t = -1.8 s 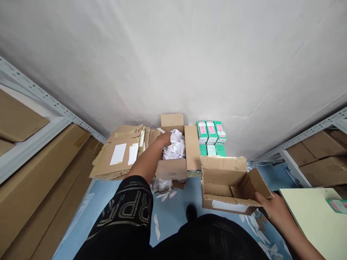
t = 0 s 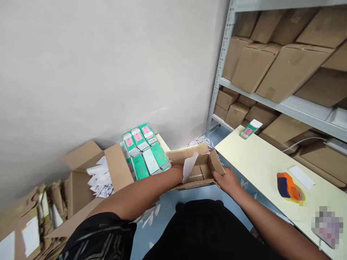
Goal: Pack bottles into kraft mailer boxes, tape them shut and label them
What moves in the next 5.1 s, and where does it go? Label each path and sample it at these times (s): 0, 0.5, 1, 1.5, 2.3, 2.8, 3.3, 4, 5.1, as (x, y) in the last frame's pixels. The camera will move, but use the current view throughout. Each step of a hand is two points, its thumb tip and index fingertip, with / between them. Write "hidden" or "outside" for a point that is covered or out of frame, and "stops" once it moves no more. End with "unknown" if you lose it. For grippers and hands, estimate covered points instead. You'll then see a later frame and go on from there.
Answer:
small kraft mailer box: (196, 170) (234, 168) (262, 156) (260, 152) (259, 152) (259, 151) (260, 151) (262, 149) (259, 153)
white padding sheet: (186, 168) (236, 166) (261, 154) (257, 152) (257, 148) (259, 150) (260, 149) hidden hidden
green and white bottle carton: (251, 129) (251, 129) (251, 129) (250, 123) (244, 124) (241, 127) (238, 130) (229, 130) hidden
right hand: (216, 172)/(216, 175) (257, 171)/(254, 173) (280, 167)/(277, 167) (285, 166)/(284, 168) (266, 157)/(269, 150) (269, 156)/(271, 155) (270, 156)/(273, 153) (258, 143)/(257, 141) (263, 138)/(260, 137)

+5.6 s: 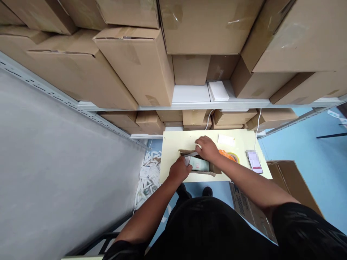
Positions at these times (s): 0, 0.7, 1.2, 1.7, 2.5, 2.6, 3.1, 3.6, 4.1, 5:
left hand: (189, 165)/(187, 161) (186, 172)/(190, 156) (186, 165)/(188, 162) (190, 173)/(190, 159) (190, 165)/(190, 165) (189, 166)/(190, 169) (191, 168)/(195, 154) (188, 154)/(189, 144) (186, 163)/(189, 157) (191, 168)/(194, 164)
right hand: (196, 150)/(195, 148) (204, 172)/(200, 159) (209, 167)/(209, 164) (219, 168)/(218, 165) (222, 164)/(218, 163) (222, 164)/(218, 163) (216, 169)/(218, 158) (212, 184)/(211, 165) (213, 167)/(214, 159) (226, 162)/(228, 162)

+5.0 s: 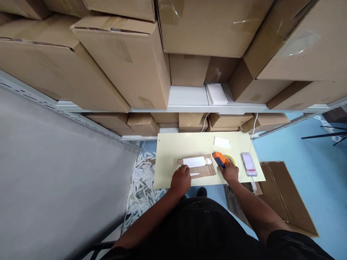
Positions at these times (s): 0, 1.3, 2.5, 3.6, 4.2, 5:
orange and blue tape dispenser: (223, 160) (196, 168) (199, 167) (216, 161) (232, 161) (225, 165)
left hand: (187, 174)/(190, 170) (182, 164)/(187, 166) (178, 165)/(180, 165) (192, 174)/(188, 156) stops
right hand: (223, 166)/(224, 165) (195, 167)/(204, 169) (199, 164)/(208, 167) (214, 160)/(224, 164) (227, 158)/(237, 162) (219, 160)/(227, 162)

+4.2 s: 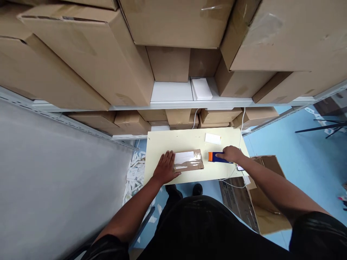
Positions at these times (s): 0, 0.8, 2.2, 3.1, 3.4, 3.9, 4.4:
small kraft mailer box: (188, 160) (187, 161) (185, 161) (183, 153) (183, 153) (183, 153) (181, 150)
orange and blue tape dispenser: (220, 157) (214, 161) (216, 158) (215, 157) (214, 160) (220, 179) (214, 187)
left hand: (181, 172)/(175, 153) (181, 172)/(175, 153) (175, 172)/(172, 163) (167, 166)/(168, 166) (195, 174)/(195, 172) (217, 167)/(215, 172) (207, 149)/(205, 144)
right hand: (215, 155)/(225, 158) (208, 157)/(217, 158) (204, 173)/(204, 162) (212, 163)/(216, 161) (213, 166)/(216, 166) (221, 181)/(224, 186) (217, 178)/(213, 186)

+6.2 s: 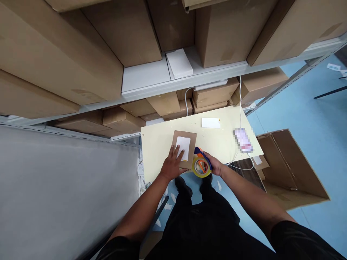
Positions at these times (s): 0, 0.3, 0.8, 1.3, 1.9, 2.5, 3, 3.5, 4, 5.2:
small kraft mailer box: (183, 149) (181, 144) (180, 146) (180, 144) (178, 149) (181, 146) (176, 153) (183, 152) (179, 148) hidden
orange and blue tape dispenser: (202, 163) (206, 165) (206, 155) (208, 167) (202, 149) (198, 178) (204, 156) (203, 162) (204, 163) (213, 182)
left hand: (188, 169)/(184, 151) (189, 159)/(182, 143) (190, 169)/(188, 151) (190, 156)/(186, 141) (185, 174)/(185, 152) (196, 162)/(187, 147) (185, 166)/(180, 146) (190, 172)/(183, 151) (187, 164)/(182, 147) unknown
right hand: (203, 151)/(197, 158) (208, 154)/(202, 160) (207, 145)/(201, 151) (210, 156)/(204, 161) (203, 139)/(199, 145) (201, 168)/(194, 173) (203, 146)/(201, 153) (205, 153)/(197, 158) (205, 153)/(200, 159) (207, 173)/(212, 180)

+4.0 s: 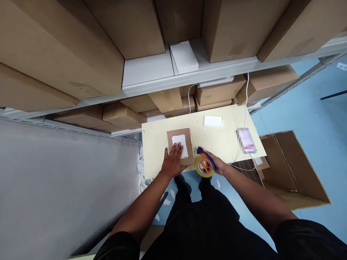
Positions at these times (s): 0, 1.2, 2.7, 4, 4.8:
small kraft mailer box: (180, 147) hidden (181, 148) (184, 145) (187, 146)
orange and blue tape dispenser: (205, 162) (214, 181) (154, 71) (147, 70) (147, 70)
right hand: (206, 152)/(201, 158) (208, 173)/(213, 180) (143, 94)/(145, 78) unknown

